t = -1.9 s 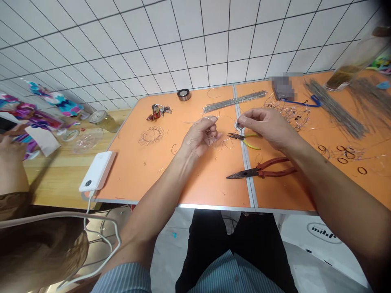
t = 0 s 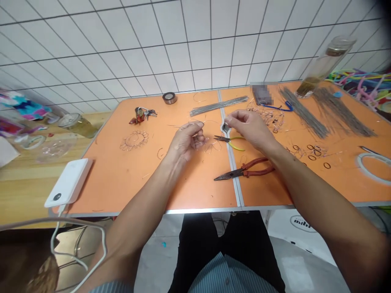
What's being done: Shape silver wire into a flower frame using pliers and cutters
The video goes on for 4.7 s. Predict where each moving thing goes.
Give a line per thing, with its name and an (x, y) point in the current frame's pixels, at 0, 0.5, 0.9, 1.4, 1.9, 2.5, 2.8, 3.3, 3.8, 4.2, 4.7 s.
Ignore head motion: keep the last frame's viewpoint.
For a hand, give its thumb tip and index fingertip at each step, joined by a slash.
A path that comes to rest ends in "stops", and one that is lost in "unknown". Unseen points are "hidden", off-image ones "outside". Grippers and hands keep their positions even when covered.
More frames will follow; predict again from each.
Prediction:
looped silver wire strand: (208, 141) (210, 142) (208, 141) (205, 137) (211, 136) (215, 144) (216, 158) (217, 154) (215, 150) (214, 150) (211, 146)
left hand: (208, 123)/(200, 126) (208, 123)/(204, 127) (207, 123)/(203, 128) (199, 118)/(195, 121) (197, 119)/(194, 121) (212, 128)/(210, 129) (223, 140)/(220, 141) (223, 136)/(219, 138) (219, 131)/(213, 135) (215, 129)/(210, 133) (209, 125)/(206, 129)
right hand: (227, 118)/(228, 125) (231, 114)/(228, 116) (227, 124)/(225, 126) (230, 110)/(232, 119) (231, 102)/(223, 123) (224, 122)/(229, 126) (213, 139)/(222, 138) (220, 129)/(225, 132) (221, 128)/(227, 129) (221, 125)/(225, 128) (222, 119)/(226, 128)

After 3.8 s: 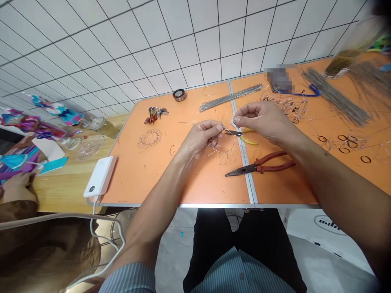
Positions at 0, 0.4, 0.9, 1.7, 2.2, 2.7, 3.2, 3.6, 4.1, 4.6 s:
looped silver wire strand: (225, 146) (223, 145) (221, 141) (216, 130) (217, 128) (216, 125) (215, 122) (215, 120) (217, 116) (221, 109)
left hand: (228, 125)/(222, 130) (224, 123)/(219, 128) (218, 119)/(215, 124) (209, 114)/(206, 120) (206, 115)/(205, 119) (206, 115)/(204, 119) (203, 114)/(203, 115) (203, 112)/(203, 115) (204, 114)/(203, 116) (208, 111)/(206, 116)
right hand: (230, 122)/(237, 123) (230, 119)/(235, 121) (231, 112)/(236, 121) (229, 123)/(232, 116) (228, 125)/(232, 116) (230, 125)/(233, 115) (228, 126)/(231, 115) (227, 127)/(230, 115) (223, 128)/(229, 112) unknown

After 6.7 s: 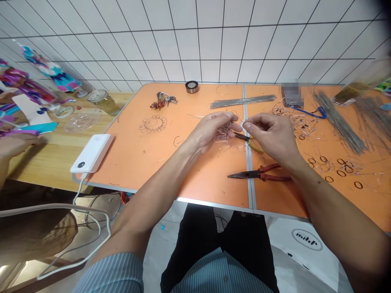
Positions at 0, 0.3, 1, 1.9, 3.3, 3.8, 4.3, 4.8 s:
looped silver wire strand: (229, 134) (228, 137) (228, 137) (225, 151) (225, 148) (230, 153) (233, 157) (232, 153)
yellow-handled pliers: (250, 141) (250, 141) (250, 141) (250, 141) hidden (265, 112) (275, 106) (257, 115)
left hand: (239, 112)/(236, 120) (237, 127)/(236, 121) (239, 114)/(235, 124) (231, 136)/(229, 137) (227, 116)/(224, 119) (234, 127)/(233, 129) (238, 144)/(239, 145) (239, 123)/(238, 124)

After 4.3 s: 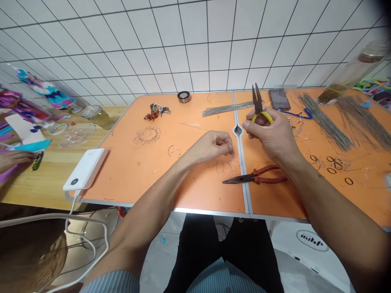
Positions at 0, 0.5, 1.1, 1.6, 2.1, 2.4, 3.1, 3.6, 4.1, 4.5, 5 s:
looped silver wire strand: (226, 162) (224, 158) (221, 154) stops
yellow-handled pliers: (259, 112) (242, 121) (236, 126) (238, 126) (237, 127) (237, 127) (237, 127) (234, 131) (232, 131) (244, 136) hidden
left hand: (230, 150)/(231, 150) (228, 129)/(227, 131) (221, 118)/(220, 119) (221, 119)/(221, 120) (222, 120)/(220, 123) (221, 120)/(220, 123) (225, 120)/(220, 125) (224, 122)/(219, 122) (224, 121)/(217, 123) (222, 119)/(215, 122) (226, 123)/(219, 125)
right hand: (243, 124)/(249, 118) (233, 124)/(235, 131) (235, 129)/(236, 134) (236, 129)/(236, 133) (235, 130)/(237, 135) (236, 130)/(237, 135) (237, 130)/(240, 137) (230, 130)/(237, 148) (228, 128)/(231, 144) (248, 134)/(249, 143) (238, 137)/(237, 138)

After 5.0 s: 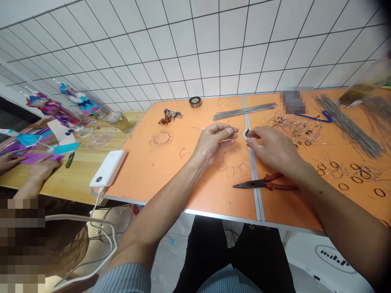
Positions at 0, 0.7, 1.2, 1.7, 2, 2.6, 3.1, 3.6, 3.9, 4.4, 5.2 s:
looped silver wire strand: (233, 158) (233, 160) (233, 159) (237, 160) (230, 158) (230, 160) (231, 152) (229, 146) (228, 143) (227, 143) (233, 138)
left hand: (237, 127)/(229, 129) (235, 127)/(229, 133) (230, 129)/(226, 133) (242, 136)/(236, 140) (230, 131)/(228, 133) (225, 130)/(225, 131) (239, 138)/(232, 140) (231, 130)/(226, 132) (227, 125)/(222, 129) (231, 126)/(225, 130) (233, 122)/(227, 127)
right hand: (249, 140)/(248, 142) (243, 140)/(244, 144) (250, 133)/(249, 138) (252, 118)/(258, 126) (248, 135)/(245, 139) (244, 147)/(242, 151) (247, 139)/(247, 144) (252, 131)/(253, 138) (249, 138)/(250, 141) (254, 132)/(253, 135) (256, 127)/(256, 130)

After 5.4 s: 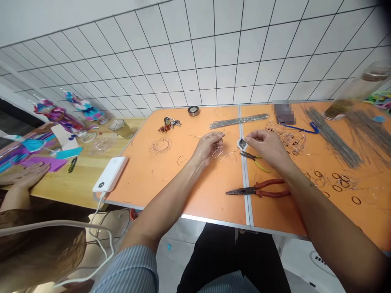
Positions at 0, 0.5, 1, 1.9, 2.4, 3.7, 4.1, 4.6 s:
looped silver wire strand: (224, 149) (225, 152) (226, 153) (225, 153) (227, 154) (233, 166) stops
left hand: (226, 134)/(223, 137) (226, 136)/(221, 138) (229, 136)/(222, 139) (228, 137)/(222, 139) (229, 142)/(224, 141) (241, 146)/(237, 150) (240, 147)/(240, 150) (241, 149)/(241, 152)
right hand: (246, 140)/(247, 143) (247, 142)/(247, 144) (246, 140)/(248, 142) (248, 137)/(251, 142) (259, 129)/(260, 131) (246, 134)/(252, 136) (246, 138)/(251, 138) (247, 140)/(251, 140)

